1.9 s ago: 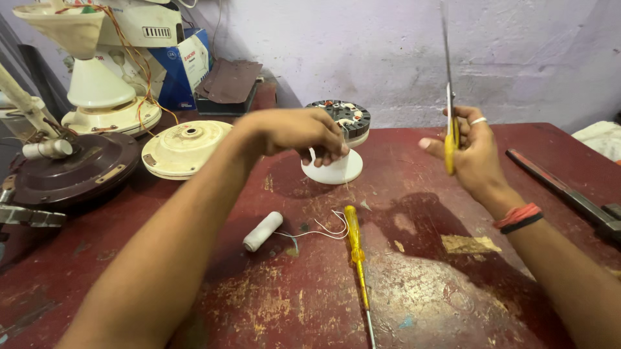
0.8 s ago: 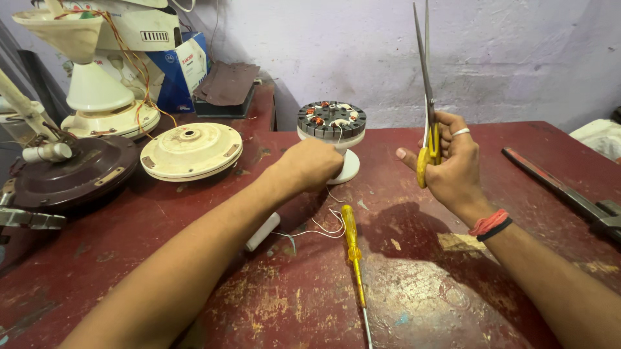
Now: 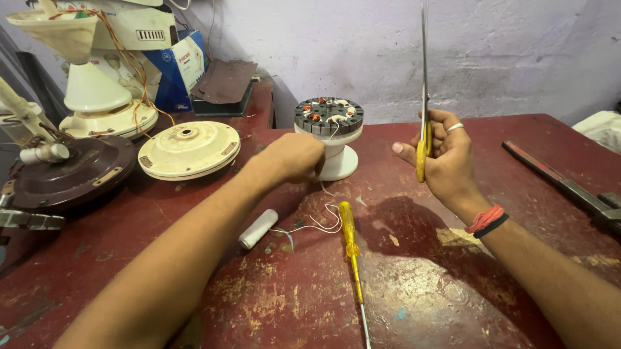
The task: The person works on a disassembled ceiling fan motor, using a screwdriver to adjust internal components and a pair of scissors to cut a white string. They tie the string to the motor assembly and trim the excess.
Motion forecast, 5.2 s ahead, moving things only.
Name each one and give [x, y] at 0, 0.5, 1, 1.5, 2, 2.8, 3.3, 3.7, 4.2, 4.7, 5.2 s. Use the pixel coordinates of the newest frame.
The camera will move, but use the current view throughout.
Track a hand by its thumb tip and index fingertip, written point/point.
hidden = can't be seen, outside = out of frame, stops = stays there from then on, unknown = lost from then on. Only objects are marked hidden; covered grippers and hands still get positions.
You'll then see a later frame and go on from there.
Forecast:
yellow-handled scissors: [425, 111] [401, 127] [381, 139] [378, 143] [376, 143] [382, 130] [391, 123] [384, 127] [449, 91] [449, 151] [443, 167]
short white string: [321, 155] [351, 76] [347, 66] [349, 81] [342, 78] [352, 80] [365, 87] [360, 89] [377, 119] [323, 139] [310, 141]
left hand: [309, 169]/[312, 169] [356, 77]/[357, 89] [351, 66]/[353, 79] [351, 79]/[346, 94] [334, 67]/[346, 55] [357, 76]/[356, 95] [364, 85]/[360, 110] [356, 86]/[350, 113] [383, 120]/[389, 117] [302, 169]/[316, 145] [332, 242]/[317, 228]
right hand: [396, 146]/[420, 116] [382, 170]/[392, 130] [381, 180]/[373, 148] [377, 185]/[371, 152] [380, 185]/[371, 155] [398, 184]/[373, 149] [414, 172]/[382, 145] [402, 176]/[378, 150] [417, 124]/[437, 98] [444, 162]/[461, 141] [446, 190]/[452, 168]

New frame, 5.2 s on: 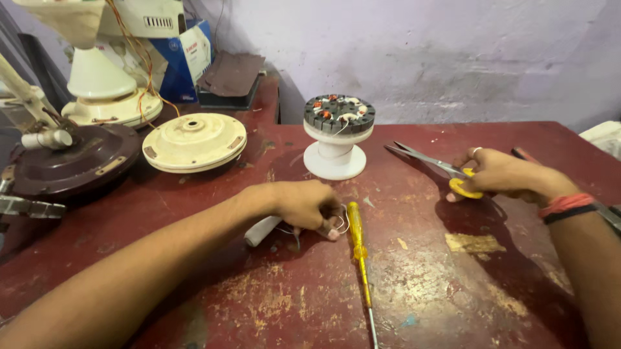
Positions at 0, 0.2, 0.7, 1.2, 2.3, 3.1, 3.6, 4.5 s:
yellow-handled scissors: [450, 171] [446, 183] [463, 187] stops
short white string: [332, 134] [332, 134] [332, 134] [332, 134] [332, 134] [332, 134] [304, 144] [404, 107]
long white string end of the spool: [339, 225] [336, 217] [332, 206] [356, 202] [330, 191] [307, 146] [271, 136] [329, 162]
left hand: [336, 242]/[320, 227] [337, 222]/[328, 227] [335, 200]/[332, 209] [329, 208]/[328, 220] [410, 157]/[407, 161] [356, 98]/[360, 113] [322, 76]/[326, 95] [376, 100]/[376, 122]
right hand: [452, 194]/[458, 172] [470, 199]/[462, 185] [334, 216]/[337, 204] [393, 191]/[392, 185] [401, 145]/[405, 139] [397, 94]/[404, 99] [318, 140]/[319, 137] [397, 113]/[393, 115]

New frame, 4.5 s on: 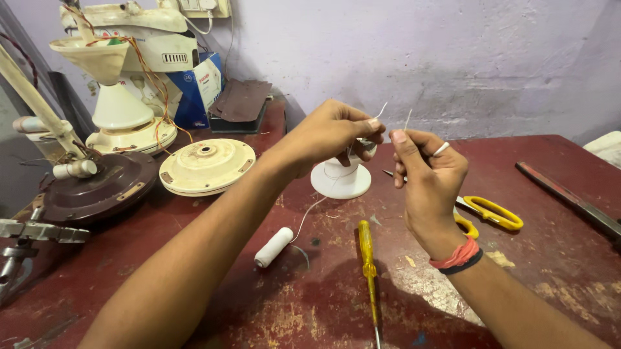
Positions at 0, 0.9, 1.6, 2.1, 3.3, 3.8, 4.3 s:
short white string: [404, 132] [398, 127] [394, 139] [397, 133] [390, 132] stops
long white string end of the spool: [336, 182] [332, 191] [332, 198] [320, 198] [312, 194] [318, 195] [307, 187]
left hand: [378, 123]/[379, 142] [396, 127]/[395, 138] [386, 153]/[383, 165] [400, 137]/[401, 144] [389, 138]/[387, 146] stops
right hand: [398, 134]/[395, 136] [410, 131]/[405, 121] [408, 127]/[404, 127] [413, 126]/[402, 129] [406, 135]/[403, 130] [401, 134]/[401, 132] [396, 140]/[397, 121]

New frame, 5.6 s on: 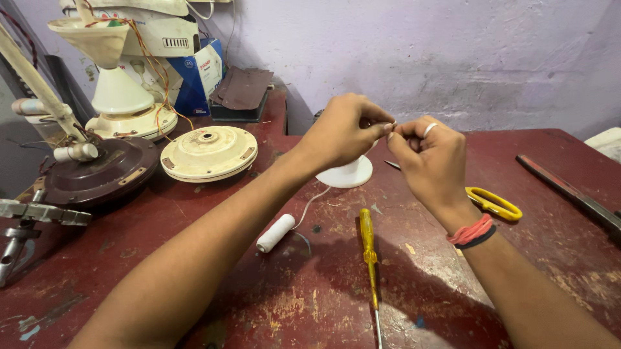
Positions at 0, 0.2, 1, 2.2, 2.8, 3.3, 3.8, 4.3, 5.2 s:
long white string end of the spool: [327, 189] [333, 194] [339, 191] [327, 188] [334, 190] [329, 187] [318, 181] [314, 179] [322, 183]
left hand: [390, 128]/[393, 122] [379, 137]/[389, 137] [381, 132]/[380, 130] [381, 122]/[380, 119] [379, 133]/[381, 130] [380, 122]/[376, 125] stops

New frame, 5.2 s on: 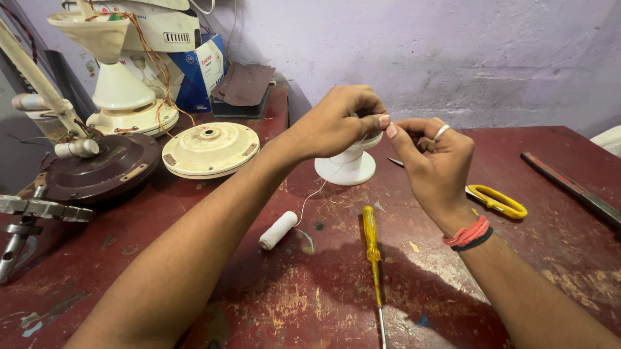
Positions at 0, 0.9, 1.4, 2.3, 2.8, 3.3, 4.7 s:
short white string: [389, 122] [392, 123] [392, 131] [387, 131] [356, 134] [353, 143] [352, 139]
long white string end of the spool: [325, 180] [318, 179] [329, 182] [316, 174] [368, 160] hidden [362, 158]
left hand: [387, 121]/[382, 121] [384, 117]/[377, 116] [366, 121]/[375, 120] [378, 125]/[376, 122] [367, 158]/[366, 151] [364, 173]/[368, 162] [359, 163]/[358, 156]
right hand: [393, 128]/[394, 129] [411, 126]/[411, 129] [408, 139]/[405, 143] [388, 136]/[390, 131] [374, 156]/[373, 155] [368, 161]/[380, 168] [368, 161]/[363, 158]

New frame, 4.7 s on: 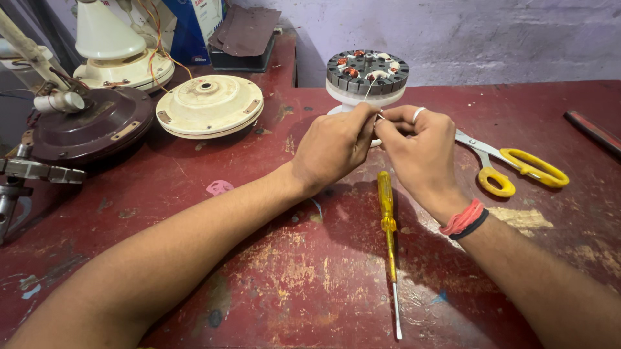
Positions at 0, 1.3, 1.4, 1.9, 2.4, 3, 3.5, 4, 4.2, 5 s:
long white string end of the spool: [378, 116] [359, 113] [365, 112] [370, 117] [385, 107] [383, 110] [380, 105] [355, 114] [354, 114] [379, 110]
left hand: [375, 122]/[374, 114] [355, 108]/[356, 104] [360, 111]/[361, 103] [371, 115]/[371, 107] [371, 112]/[374, 108] [379, 114]/[384, 106] [378, 108]/[376, 107] [378, 106]/[376, 103] [377, 104]/[376, 101] [372, 111]/[375, 103]
right hand: [385, 120]/[379, 117] [389, 127]/[395, 134] [402, 117]/[400, 120] [375, 118]/[375, 106] [407, 94]/[413, 93] [390, 108]/[393, 105] [387, 112]/[388, 99] [386, 109]/[390, 100] [384, 109]/[388, 105] [384, 113]/[384, 111]

